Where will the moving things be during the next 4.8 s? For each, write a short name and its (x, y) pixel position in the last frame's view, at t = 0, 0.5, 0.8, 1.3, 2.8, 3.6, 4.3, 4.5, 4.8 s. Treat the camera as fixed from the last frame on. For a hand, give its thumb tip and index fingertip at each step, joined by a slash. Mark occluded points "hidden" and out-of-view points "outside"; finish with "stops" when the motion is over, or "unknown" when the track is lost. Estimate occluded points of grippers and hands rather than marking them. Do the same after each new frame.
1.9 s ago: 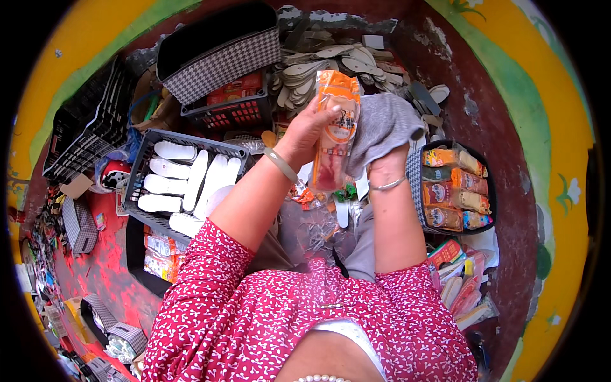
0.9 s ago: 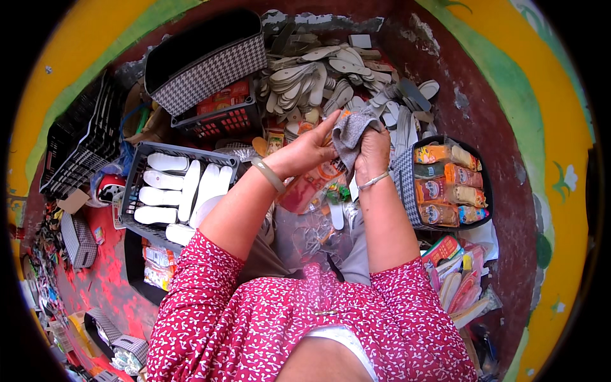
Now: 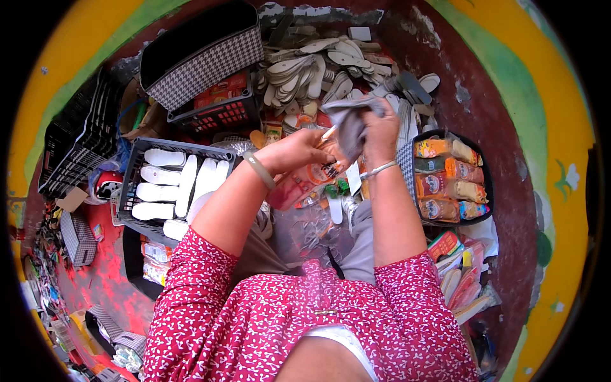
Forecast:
orange plastic packet of red insoles: (309, 172) (314, 147) (320, 148) (313, 136) (281, 85) (329, 94) (316, 176) (325, 166) (326, 149)
gray cloth: (351, 122) (355, 123) (360, 112) (349, 97) (302, 126) (312, 136) (329, 136) (352, 119) (366, 150)
left hand: (330, 159)/(335, 148) (328, 129)/(332, 115) (333, 132)/(336, 122) (316, 104)/(324, 101) (265, 76)/(287, 70) (305, 106)/(328, 101) (334, 150)/(346, 122) (323, 172)/(351, 145) (310, 160)/(343, 114)
right hand: (361, 108)/(364, 98) (354, 110)/(350, 96) (356, 105)/(360, 98) (356, 91)/(354, 75) (301, 140)/(296, 107) (307, 129)/(314, 87) (324, 122)/(326, 91) (350, 111)/(340, 104) (355, 107)/(343, 110)

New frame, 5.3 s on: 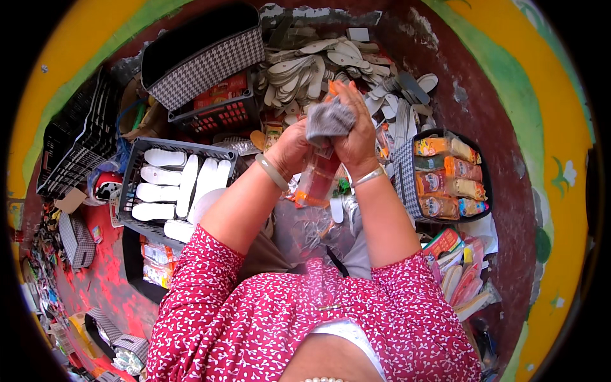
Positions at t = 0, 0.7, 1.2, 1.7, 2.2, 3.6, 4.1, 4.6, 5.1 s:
orange plastic packet of red insoles: (323, 160) (321, 140) (304, 114) (316, 130) (269, 87) (320, 139) (324, 151) (310, 132) (321, 147)
gray cloth: (329, 122) (322, 108) (288, 157) (356, 105) (308, 158) (350, 118) (366, 121) (388, 121) (348, 130)
left hand: (323, 142)/(334, 108) (308, 99)/(323, 91) (283, 95)/(309, 96) (295, 94)/(320, 95) (230, 77)/(240, 58) (334, 110)/(339, 101) (335, 115)/(340, 110) (298, 88)/(310, 81) (334, 116)/(340, 102)
right hand: (333, 107)/(338, 83) (327, 115)/(320, 95) (307, 158)/(285, 150) (362, 108)/(359, 87) (323, 122)/(306, 119) (362, 109)/(351, 101) (355, 114)/(357, 104) (410, 101)/(393, 99) (338, 119)/(345, 97)

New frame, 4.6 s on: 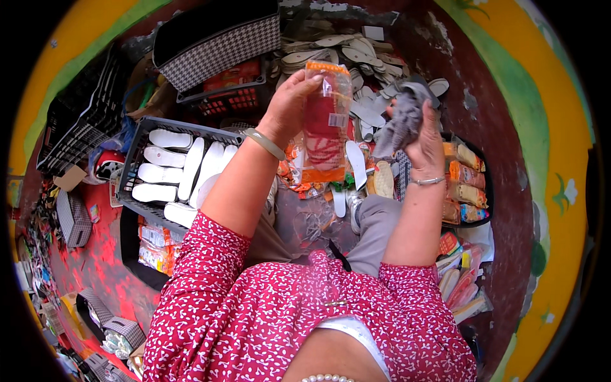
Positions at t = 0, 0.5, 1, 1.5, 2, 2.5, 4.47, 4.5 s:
orange plastic packet of red insoles: (326, 122) (336, 138) (349, 141) (346, 134) (339, 157) (314, 95) (318, 101) (317, 101)
gray cloth: (403, 119) (365, 123) (385, 126) (418, 122) (350, 99) (342, 123) (341, 117) (341, 117)
left hand: (318, 77)/(330, 71) (352, 108)/(359, 96) (364, 140)/(370, 113) (348, 132)/(356, 110) (353, 135)/(363, 115) (312, 85)/(319, 60) (297, 69)/(311, 67) (295, 70)/(310, 67)
right hand: (426, 102)/(409, 98) (356, 112)/(364, 90) (392, 96)/(389, 100) (446, 101)/(433, 100) (342, 104)/(357, 79) (344, 124)/(338, 104) (328, 126)/(326, 109) (328, 129)/(326, 112)

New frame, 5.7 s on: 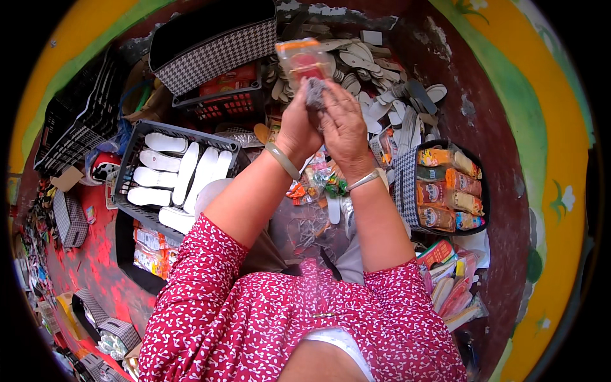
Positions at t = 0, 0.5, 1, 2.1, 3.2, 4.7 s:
orange plastic packet of red insoles: (307, 76) (279, 84) (292, 78) (309, 97) (336, 83) (335, 143)
gray cloth: (316, 95) (311, 103) (306, 112) (372, 99) hidden (402, 117)
left hand: (299, 82)/(327, 79) (255, 75)/(291, 67) (271, 70)/(310, 70) (310, 86)/(332, 86) (288, 70)/(282, 61) (341, 122)/(358, 120)
right hand: (324, 114)/(323, 91) (325, 147)/(312, 135) (320, 132)/(314, 113) (382, 103)/(388, 81) (350, 131)/(357, 113) (410, 126)/(404, 99)

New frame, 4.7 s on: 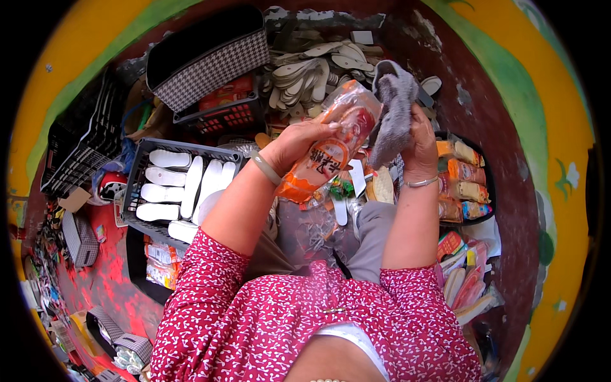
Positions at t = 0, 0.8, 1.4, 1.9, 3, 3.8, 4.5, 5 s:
orange plastic packet of red insoles: (330, 143) (331, 159) (315, 124) (298, 98) (268, 87) (273, 90) (325, 135) (310, 110)
gray cloth: (392, 111) (371, 141) (325, 100) (285, 131) (297, 161) (312, 127) (361, 99) (333, 180)
left hand: (333, 123)/(351, 119) (345, 163)/(364, 145) (306, 97)/(319, 88) (289, 100)/(314, 96) (257, 81)/(250, 66) (257, 76)/(273, 61) (318, 110)/(332, 98) (305, 93)/(326, 81)
right hand: (401, 119)/(392, 93) (379, 104)/(370, 108) (320, 126)/(319, 104) (279, 158)/(281, 133) (296, 133)/(296, 114) (319, 131)/(313, 99) (373, 115)/(361, 100) (323, 139)/(316, 136)

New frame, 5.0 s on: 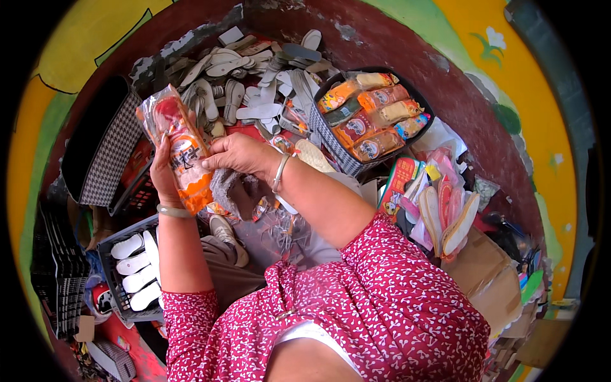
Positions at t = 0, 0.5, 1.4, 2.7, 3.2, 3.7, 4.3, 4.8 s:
orange plastic packet of red insoles: (179, 148) (357, 116) (370, 143) (373, 148) stops
gray cloth: (235, 192) (344, 156) (371, 173) (256, 186) (251, 193) (256, 179) (257, 137) (231, 157)
yellow-topped packet of beige insoles: hidden (204, 182) (204, 182) (204, 182) (204, 182) (205, 162) (175, 130) (204, 121)
left hand: (164, 138)/(178, 114) (182, 123)/(206, 108) (172, 132)/(194, 115) (187, 185)/(188, 187) (216, 194)/(197, 194) (206, 169)/(211, 165) (157, 156)/(185, 124) (204, 157)/(209, 147)
right hand: (203, 165)/(199, 164) (357, 130)/(354, 129) (363, 153)/(361, 141) (245, 136)/(241, 149) (249, 145)/(246, 162) (249, 133)/(244, 144) (264, 99)/(251, 102) (212, 122)/(208, 116)

